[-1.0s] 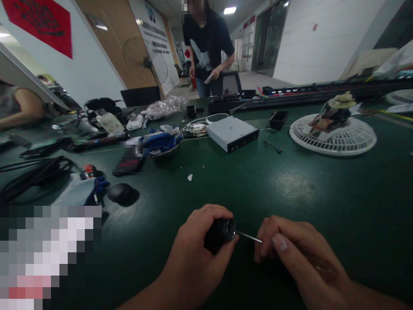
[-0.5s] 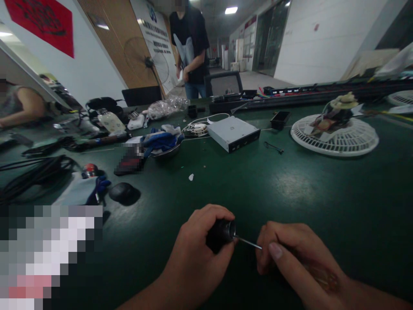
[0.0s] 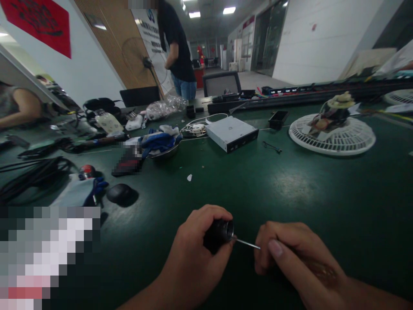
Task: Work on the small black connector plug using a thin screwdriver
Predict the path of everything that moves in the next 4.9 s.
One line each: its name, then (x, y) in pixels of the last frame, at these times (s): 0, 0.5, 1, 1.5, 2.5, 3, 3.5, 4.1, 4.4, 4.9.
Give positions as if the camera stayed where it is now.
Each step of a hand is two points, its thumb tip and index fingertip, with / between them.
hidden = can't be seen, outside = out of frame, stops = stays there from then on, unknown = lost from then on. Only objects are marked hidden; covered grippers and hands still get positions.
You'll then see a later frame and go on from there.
black cylindrical connector plug: (221, 232) (222, 236) (222, 233) (222, 238) (221, 235) (224, 242) (220, 232) (210, 213) (205, 208) (215, 223)
thin amber-handled screwdriver: (285, 257) (289, 258) (284, 249) (285, 259) (277, 251) (289, 252) (276, 259) (282, 229) (259, 240) (282, 219)
small dark round insert: hidden hidden hidden hidden hidden hidden hidden (249, 257) (248, 246) (247, 231)
left hand: (225, 236)/(232, 222) (226, 239)/(235, 224) (227, 238)/(234, 223) (226, 241)/(234, 228) (225, 241)/(234, 227) (226, 242)/(235, 233) (221, 235)/(231, 221) (216, 217)/(216, 200) (206, 211)/(209, 192) (217, 227)/(222, 209)
right hand: (267, 242)/(265, 273) (272, 243)/(268, 271) (272, 238)/(269, 267) (268, 239)/(269, 271) (261, 238)/(258, 263) (277, 232)/(276, 276) (265, 250)/(261, 270) (266, 249)/(264, 261) (253, 255)/(250, 256) (249, 240)/(272, 234)

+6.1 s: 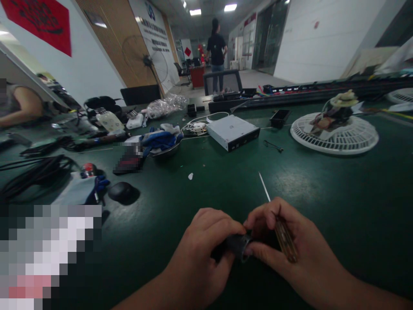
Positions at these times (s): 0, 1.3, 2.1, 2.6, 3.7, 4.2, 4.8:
black cylindrical connector plug: (236, 246) (237, 245) (224, 221) (225, 224) (226, 227) (216, 209) (219, 211)
thin amber-handled screwdriver: (276, 217) (274, 222) (288, 243) (289, 240) (285, 240) (290, 228) (272, 221)
small dark round insert: (248, 245) hidden hidden hidden (256, 241) (256, 241) (256, 236)
left hand: (234, 245)/(247, 242) (233, 247)/(243, 239) (222, 227)/(229, 211) (221, 230)/(229, 214) (223, 233)/(232, 219) (218, 217)/(218, 202) (220, 219)/(221, 204)
right hand: (250, 250)/(271, 234) (250, 240)/(265, 236) (287, 225)/(271, 259) (281, 221)/(270, 257) (276, 223)/(270, 259) (265, 233)/(264, 246) (261, 239)/(265, 237)

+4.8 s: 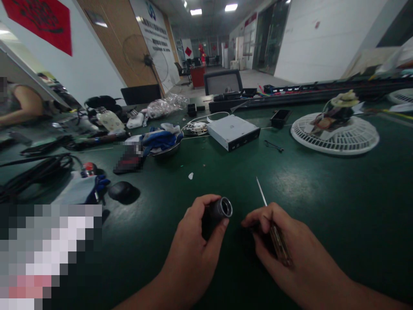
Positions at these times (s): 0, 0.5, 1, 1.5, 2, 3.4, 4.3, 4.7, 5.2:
black cylindrical connector plug: (219, 211) (226, 218) (232, 225) (235, 230) (238, 242) (241, 244) (229, 244) (228, 243) (237, 239)
thin amber-handled screwdriver: (272, 221) (277, 220) (293, 219) (292, 220) (282, 216) (273, 218) (271, 217) (276, 218) (289, 214)
small dark round insert: (256, 236) (256, 232) (249, 226) (249, 230) (250, 239) hidden (242, 235) (241, 235) (250, 233)
left hand: (220, 219)/(221, 204) (226, 228)/(230, 211) (229, 235)/(237, 217) (234, 241)/(243, 224) (234, 245)/(249, 232) (233, 244)/(248, 239) (225, 248)/(239, 238) (226, 248)/(239, 236) (234, 246)/(249, 234)
right hand: (261, 240)/(265, 237) (266, 241)/(269, 233) (260, 230)/(284, 233) (259, 227)/(284, 231) (254, 237)/(272, 227) (260, 250)/(265, 235) (248, 241)/(261, 235) (248, 241)/(266, 237) (259, 234)/(281, 231)

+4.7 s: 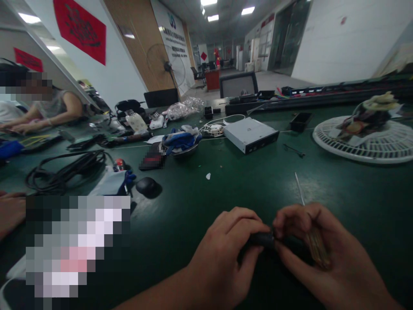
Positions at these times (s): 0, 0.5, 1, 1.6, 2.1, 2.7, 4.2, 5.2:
black cylindrical connector plug: (259, 240) (268, 238) (268, 235) (270, 238) (267, 240) (259, 232) (251, 250) (250, 252)
thin amber-handled screwdriver: (310, 220) (325, 218) (324, 215) (319, 215) (302, 217) (314, 219) (327, 281) (325, 288)
small dark round insert: (273, 233) (282, 233) (282, 229) (283, 231) hidden hidden (254, 251) (252, 253)
left hand: (256, 245)/(271, 235) (263, 244)/(281, 233) (262, 243)/(281, 231) (264, 243)/(281, 232) (261, 242)/(282, 236) (252, 237)/(272, 216) (259, 246)/(268, 249) (258, 247)/(268, 250)
right hand: (279, 240)/(301, 238) (291, 235)/(317, 234) (290, 230)/(313, 229) (290, 233)/(309, 229) (283, 242)/(293, 232) (299, 220)/(285, 209) (311, 278)/outside (315, 292)/outside

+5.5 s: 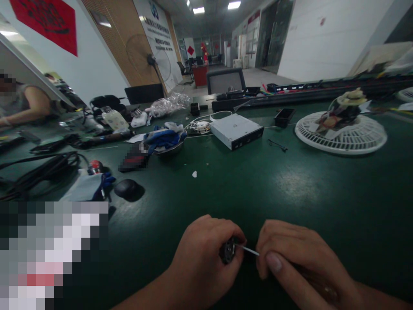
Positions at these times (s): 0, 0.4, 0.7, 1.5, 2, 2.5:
thin amber-handled screwdriver: (286, 268) (290, 279) (285, 275) (295, 277) (293, 274) (292, 276)
right hand: (274, 260)/(267, 282) (276, 283)/(274, 306) (274, 277)/(272, 300) (282, 275)/(290, 306) (280, 268)/(281, 297) (282, 269)/(277, 295)

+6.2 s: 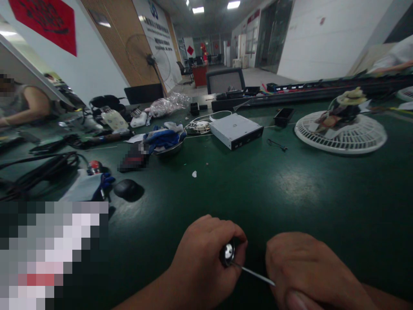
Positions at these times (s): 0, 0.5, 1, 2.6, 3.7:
thin amber-handled screwdriver: (292, 292) hidden hidden (293, 281) (284, 286)

